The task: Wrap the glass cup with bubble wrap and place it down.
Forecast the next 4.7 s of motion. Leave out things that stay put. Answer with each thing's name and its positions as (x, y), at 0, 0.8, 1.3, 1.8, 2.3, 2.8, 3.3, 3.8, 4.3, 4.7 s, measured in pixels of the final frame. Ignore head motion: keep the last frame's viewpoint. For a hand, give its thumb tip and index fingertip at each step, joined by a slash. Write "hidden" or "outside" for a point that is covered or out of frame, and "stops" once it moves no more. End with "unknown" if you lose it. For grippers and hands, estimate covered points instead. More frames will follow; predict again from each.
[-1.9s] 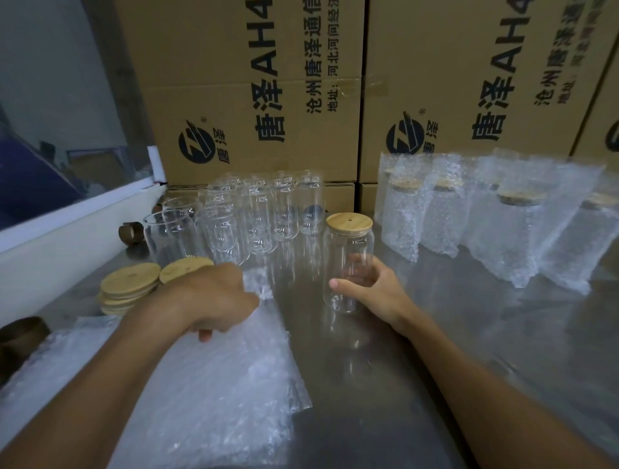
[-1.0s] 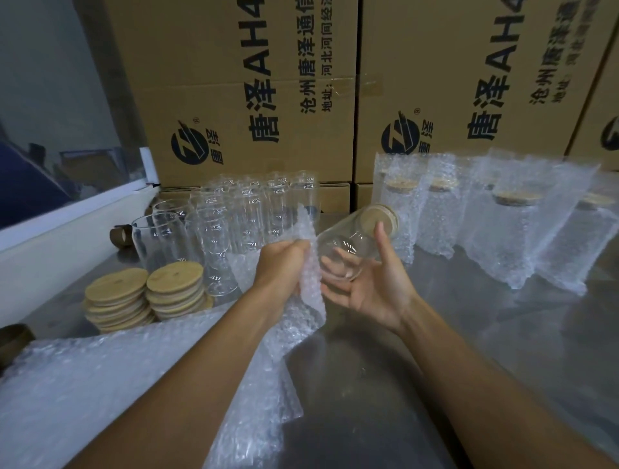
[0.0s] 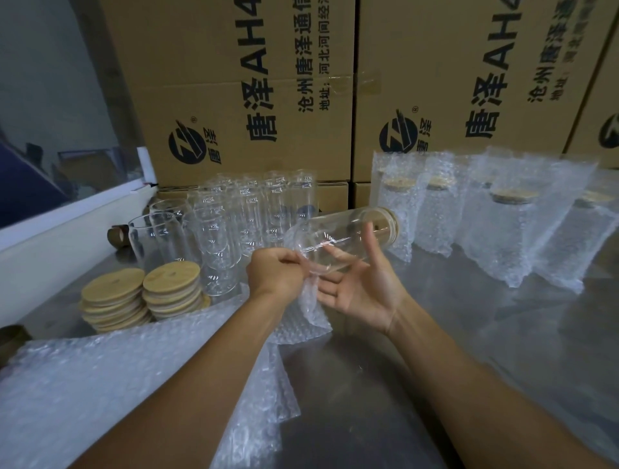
glass cup with wooden lid: (346, 239) (358, 231) (347, 235) (327, 265) (318, 260) (312, 265) (305, 264) (312, 267) stops
bubble wrap bag: (295, 295) (301, 288) (312, 294) (313, 297) (312, 297) (314, 278) (309, 265) stops
left hand: (315, 269)/(312, 266) (292, 247)/(295, 253) (305, 258)/(307, 261) (285, 275)/(297, 268) (281, 268)/(290, 261) (275, 235)/(284, 229) (267, 191)/(276, 196) (308, 220)/(298, 229) (282, 216)/(284, 208) (268, 209)/(284, 207)
right hand: (361, 221)/(316, 246) (338, 240)/(330, 245) (320, 248)/(342, 241) (349, 282)/(337, 265) (347, 257)/(345, 249) (352, 227)/(348, 217) (359, 204)/(351, 191) (353, 214)/(347, 197) (330, 240)/(325, 228) (345, 214)/(342, 225)

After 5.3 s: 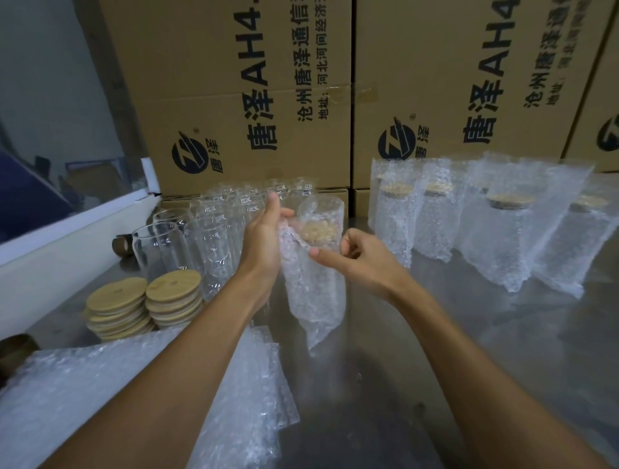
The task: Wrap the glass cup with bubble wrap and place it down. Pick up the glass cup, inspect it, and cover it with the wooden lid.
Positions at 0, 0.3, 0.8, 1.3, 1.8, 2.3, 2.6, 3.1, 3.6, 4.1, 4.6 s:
glass cup with wooden lid: (317, 271) (322, 271) (316, 279) (307, 280) (305, 278) (321, 249) (367, 237) (448, 228) (464, 230) (451, 234) (449, 237)
bubble wrap bag: (315, 271) (319, 270) (315, 276) (308, 272) (306, 269) (324, 239) (372, 224) (455, 219) (467, 220) (453, 223) (451, 228)
left hand: (269, 191)/(299, 213) (278, 193)/(300, 210) (303, 235)/(293, 218) (271, 223)/(273, 229) (340, 264)/(289, 228) (355, 219)/(298, 198) (398, 270)/(341, 242) (390, 316)/(369, 301) (385, 315)/(369, 306) (382, 313)/(371, 309) (367, 307)/(362, 309)
right hand: (308, 252)/(342, 255) (298, 263)/(315, 228) (324, 229)/(315, 243) (307, 288)/(310, 234) (304, 315)/(303, 278) (321, 296)/(328, 259) (360, 279)/(357, 274) (410, 256)/(440, 253) (427, 249)/(470, 250) (426, 256)/(469, 260) (429, 268)/(471, 263)

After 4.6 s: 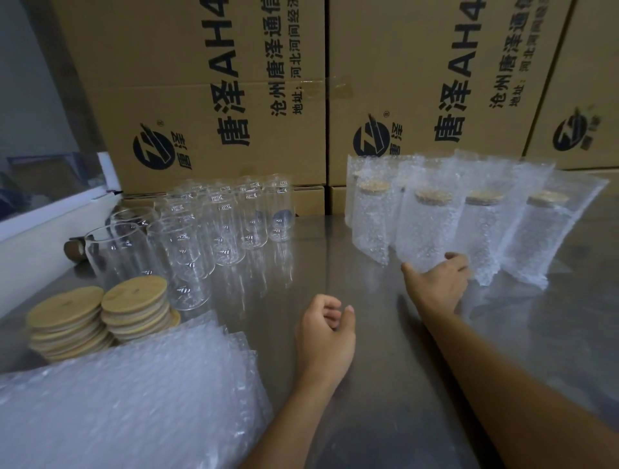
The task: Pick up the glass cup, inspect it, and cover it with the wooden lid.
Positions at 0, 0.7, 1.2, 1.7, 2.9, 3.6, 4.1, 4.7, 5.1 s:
clear glass cup: (181, 263) (181, 263) (181, 265) (241, 253) (289, 286) (290, 280) (291, 279) (310, 279) (316, 285)
left hand: (348, 306)/(343, 309) (308, 317)/(310, 322) unknown
right hand: (407, 264)/(447, 258) (257, 262)/(258, 256) (186, 242)/(178, 228) (236, 243)/(250, 246) (252, 274)/(287, 247) (281, 242)/(289, 232) (290, 228)/(291, 243) (293, 223)/(305, 249) (300, 215)/(295, 233)

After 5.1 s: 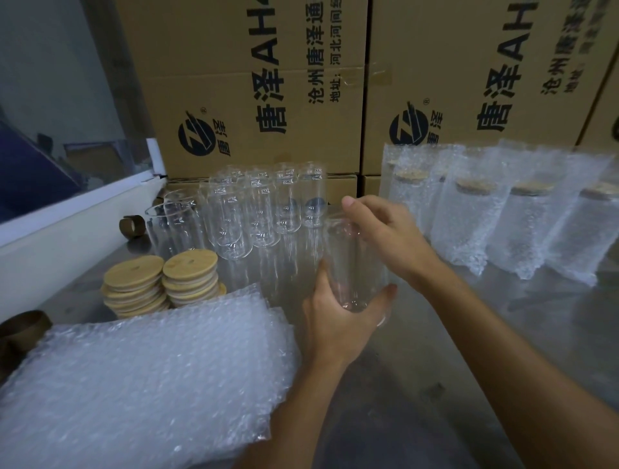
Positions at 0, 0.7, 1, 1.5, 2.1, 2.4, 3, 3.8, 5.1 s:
clear glass cup: (356, 266) (343, 277) (337, 273) (347, 254) (352, 248) (352, 246) (350, 247) (351, 253) (353, 247)
left hand: (394, 287)/(337, 265) (318, 270)/(350, 275) (309, 269)/(350, 271) (316, 257)/(348, 269) (335, 261)/(342, 276) (354, 269)/(332, 281) (332, 261)/(339, 265) (320, 261)/(342, 269) (340, 263)/(352, 268)
right hand: (344, 197)/(337, 215) (310, 287)/(313, 227) (311, 273)/(315, 229) (347, 190)/(340, 219) (364, 186)/(354, 213) (343, 191)/(349, 202) (360, 188)/(358, 194) (340, 213)/(341, 224) (345, 218)/(337, 229)

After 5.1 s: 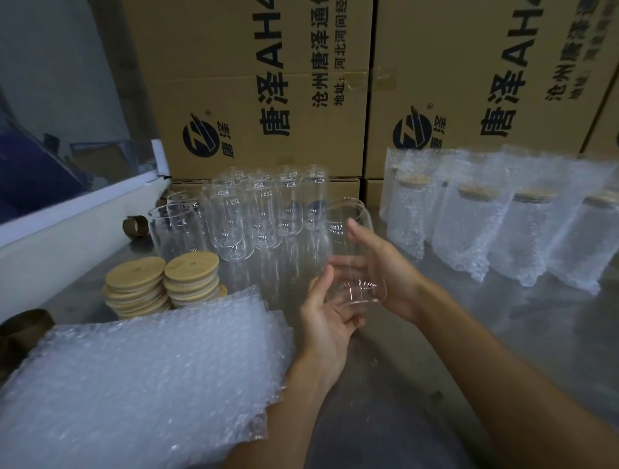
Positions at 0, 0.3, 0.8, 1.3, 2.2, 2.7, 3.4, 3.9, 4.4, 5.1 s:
clear glass cup: (354, 251) (353, 251) (361, 252) (361, 256) (344, 264) (351, 253) (343, 265) stops
round wooden lid: (192, 266) (192, 266) (192, 266) (192, 266) (192, 266) (192, 266) (217, 254) (234, 245) (316, 211) (406, 195)
left hand: (340, 267)/(352, 272) (359, 266)/(348, 277) (341, 261)/(355, 280) (323, 268)/(374, 294) (362, 294)/(315, 259) (380, 222)/(349, 195) (214, 288)/(229, 248) (242, 261)/(246, 237) (335, 225)/(318, 173) (373, 260)/(316, 216)
right hand: (346, 222)/(338, 233) (354, 216)/(362, 217) (371, 208)/(361, 218) (372, 211)/(356, 230) (342, 247)/(347, 221) (369, 229)/(365, 217) (366, 225)/(361, 219) (365, 222)/(362, 218) (332, 209)/(341, 190) (387, 181)/(377, 190)

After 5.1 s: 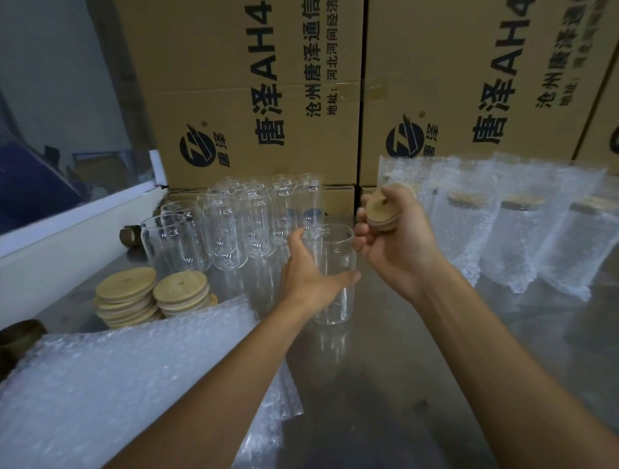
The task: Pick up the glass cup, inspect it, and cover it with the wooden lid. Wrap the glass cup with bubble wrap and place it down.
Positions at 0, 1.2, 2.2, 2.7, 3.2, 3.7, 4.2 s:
clear glass cup: (332, 275) (328, 273) (307, 234) (334, 241) (348, 260) (357, 270) (359, 269)
round wooden lid: (387, 206) (329, 230) (335, 220) (340, 191) (350, 212) (361, 226) (361, 226)
bubble wrap bag: (145, 387) (145, 387) (145, 387) (145, 387) (145, 387) (171, 385) (259, 295)
left hand: (360, 268)/(306, 225) (350, 262)/(324, 227) (332, 259)/(309, 194) (358, 249)/(323, 192) (258, 328)/(235, 301) (228, 316)/(239, 298) (276, 217)/(283, 199)
right hand: (372, 191)/(362, 200) (322, 238)/(313, 222) (317, 224)/(330, 205) (314, 226)/(330, 202) (325, 237)/(353, 218) (335, 254)/(364, 222) (386, 192)/(408, 191)

